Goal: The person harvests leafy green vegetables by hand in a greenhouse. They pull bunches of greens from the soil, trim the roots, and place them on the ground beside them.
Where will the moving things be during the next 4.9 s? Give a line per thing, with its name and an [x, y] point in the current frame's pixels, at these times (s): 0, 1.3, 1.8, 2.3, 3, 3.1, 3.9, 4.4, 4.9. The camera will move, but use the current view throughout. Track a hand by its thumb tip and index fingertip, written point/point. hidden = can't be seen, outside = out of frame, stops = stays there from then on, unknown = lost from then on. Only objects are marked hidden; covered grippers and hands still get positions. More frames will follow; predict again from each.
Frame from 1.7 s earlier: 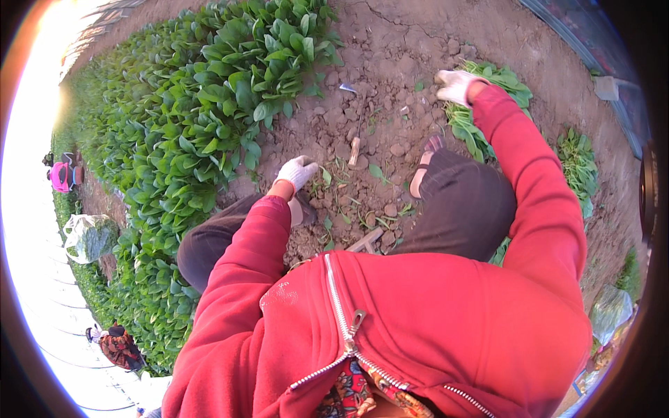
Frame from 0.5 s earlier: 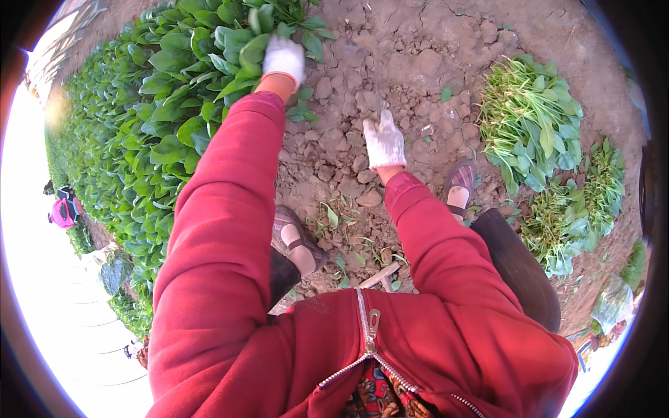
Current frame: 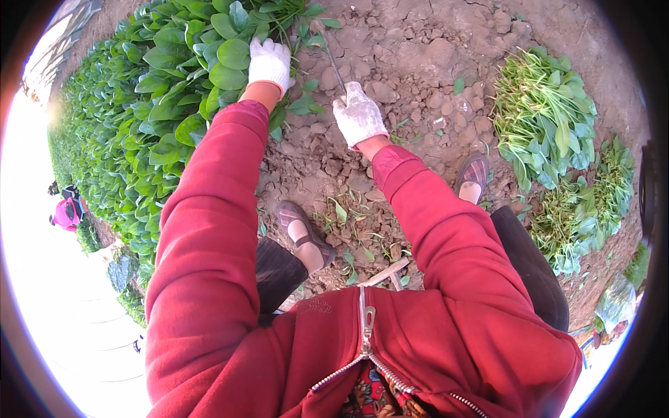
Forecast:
small sickle with wooden handle: [340, 79] [331, 75] [324, 75] [318, 80] [319, 86] [319, 87] [338, 85] [348, 86] [320, 91]
bunch of leafy greens with long root: [246, 50] [238, 65] [238, 68] [239, 65] [238, 69] [236, 70] [230, 77] [234, 79] [240, 85]
left hand: [289, 82]/[282, 47] [289, 85]/[277, 56] [290, 82]/[278, 58] [286, 80]/[277, 57] [275, 75]/[271, 59] [272, 71]/[270, 59] [265, 75]/[262, 56] [268, 73]/[263, 56] [258, 76]/[245, 63]
right hand: [337, 101]/[346, 94] [330, 94]/[340, 88] [324, 97]/[335, 93] [319, 97]/[329, 95] [327, 108]/[329, 107] [327, 106]/[328, 106] [344, 103]/[352, 102] [350, 111]/[362, 105] [320, 111]/[330, 108]

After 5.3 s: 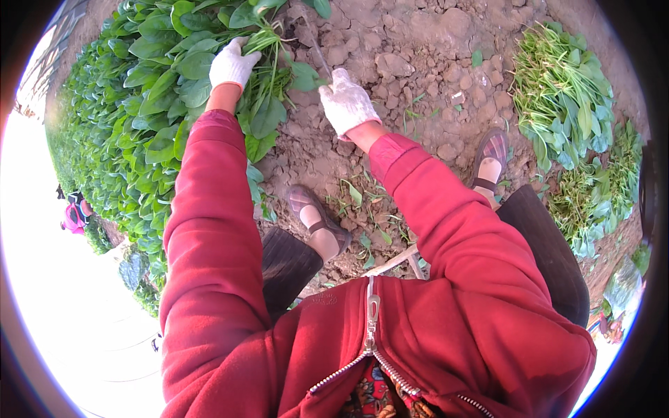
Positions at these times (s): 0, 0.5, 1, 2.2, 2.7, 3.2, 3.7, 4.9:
small sickle with wooden handle: [324, 64] [333, 68] [303, 47] [307, 66] [369, 75] [379, 85] stops
bunch of leafy greens with long root: [236, 63] [238, 62] [233, 60] [238, 65] [237, 64] [183, 111] [172, 308] [276, 303]
left hand: [259, 53]/[244, 39] [264, 54]/[259, 43] [265, 62]/[245, 34] [254, 59]/[251, 57] [259, 50]/[247, 43] [189, 108]/[169, 81] [162, 325]/[130, 268] [260, 305]/[260, 268]
right hand: [323, 87]/[334, 81] [330, 91]/[341, 86] [303, 70]/[314, 64] [308, 83]/[313, 84] [360, 84]/[369, 82] [372, 71]/[389, 61] [141, 303]/[139, 234] [231, 304]/[230, 266]

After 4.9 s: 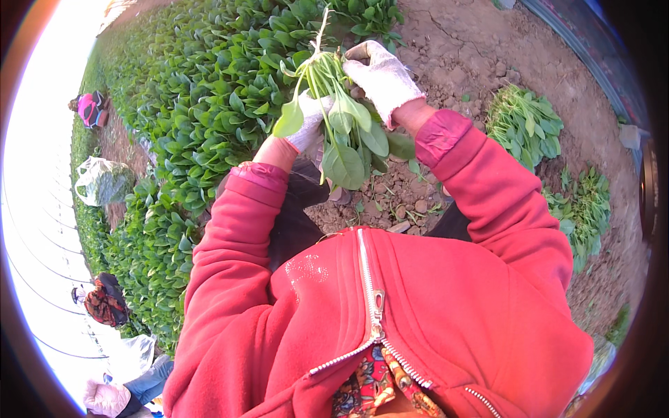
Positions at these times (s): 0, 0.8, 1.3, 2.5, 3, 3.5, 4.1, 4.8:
bunch of leafy greens with long root: [337, 110] [313, 92] [316, 92] [410, 88] [542, 266] [478, 236] [479, 233] [470, 230]
left hand: [335, 96]/[342, 87] [341, 91]/[321, 78] [339, 99]/[326, 77] [335, 82]/[336, 56] [317, 90]/[321, 82] [333, 116]/[334, 109] [335, 128]/[336, 123] [347, 141]/[347, 135]
right hand: [345, 62]/[350, 57] [345, 74]/[339, 43] [381, 33]/[381, 26] outside [557, 241]/[567, 226] [446, 225]/[444, 220] [447, 237]/[463, 214] [444, 231]/[453, 219]

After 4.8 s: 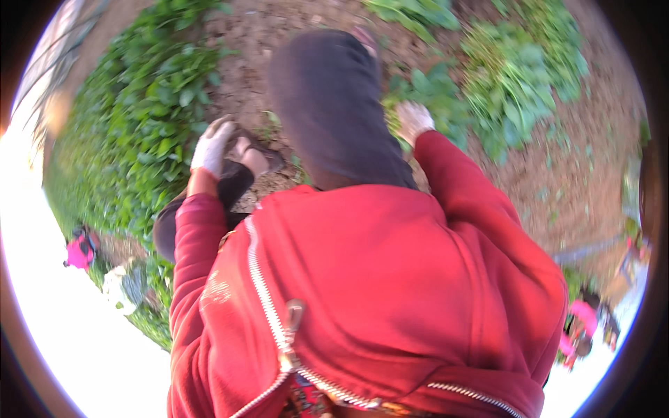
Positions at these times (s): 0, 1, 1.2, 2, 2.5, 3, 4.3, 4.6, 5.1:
small sickle with wooden handle: [263, 39] [263, 39] [272, 40] [223, 35] [244, 12] [249, 28] [236, 54] [241, 57] [233, 52]
bunch of leafy greens: hidden [195, 74] [195, 74] [181, 74] [183, 67] [183, 67] [181, 77] stops
left hand: [227, 123]/[230, 115] [248, 66]/[243, 56] [244, 50]/[240, 42] [220, 59]/[211, 55] [226, 42]/[218, 41] [240, 50]/[232, 40] [215, 78]/[207, 65] [213, 80]/[203, 66] [213, 81]/[199, 62]
right hand: [398, 127]/[399, 110] [297, 47]/[310, 41] [279, 62]/[295, 56] [244, 46]/[249, 38] [256, 28]/[264, 20] [264, 42]/[272, 38] [255, 63]/[258, 61] [261, 67]/[265, 65] [246, 61]/[251, 57]

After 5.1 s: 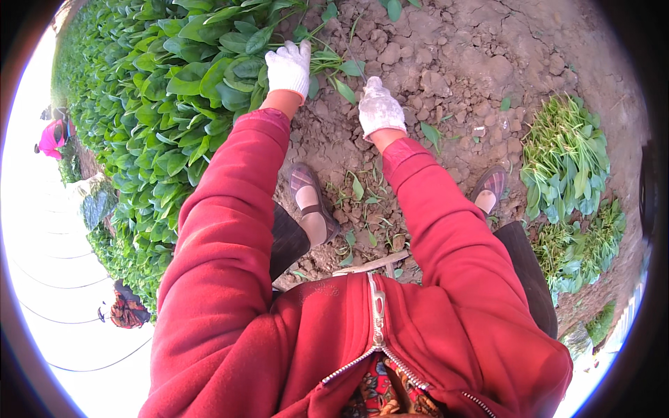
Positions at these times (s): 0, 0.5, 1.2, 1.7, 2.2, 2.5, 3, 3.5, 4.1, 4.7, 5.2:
small sickle with wooden handle: [362, 73] [349, 78] [356, 87] [377, 98] [370, 102] stops
bunch of leafy greens: [270, 65] [267, 70] [268, 78] [260, 74] [164, 181] [157, 324] [213, 380] [264, 346] [269, 344] [261, 281] [304, 357]
left hand: [303, 74]/[301, 40] [299, 73]/[296, 49] [292, 69]/[293, 60] [279, 71]/[276, 50] [211, 115]/[211, 72] [185, 230]/[180, 171] [236, 301]/[227, 226] [291, 200]/[264, 149] [263, 199]/[259, 157] [282, 205]/[266, 164] [306, 241]/[245, 243]
right hand: [364, 91]/[372, 88] [361, 95]/[362, 95] [365, 106]/[367, 107] [371, 113]/[382, 110] [360, 36]/[388, 17] unknown

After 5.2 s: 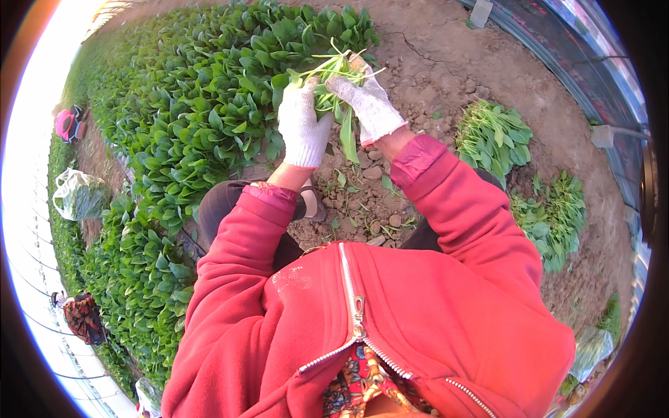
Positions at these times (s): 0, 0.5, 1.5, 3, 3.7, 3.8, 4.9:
bunch of leafy greens: [334, 92] [339, 95] [528, 224] [453, 239] [461, 227] [461, 227] hidden
left hand: [326, 109]/[313, 78] [330, 99]/[327, 88] [328, 136]/[322, 114] [303, 160]/[300, 150] [323, 175]/[319, 165] [324, 177]/[319, 166] [331, 124]/[329, 118]
right hand: [329, 82]/[346, 58] [328, 73]/[335, 57] [548, 202]/[556, 202] [421, 231]/[438, 212] [424, 228]/[435, 216] [426, 226]/[436, 215] [350, 136]/[360, 133]

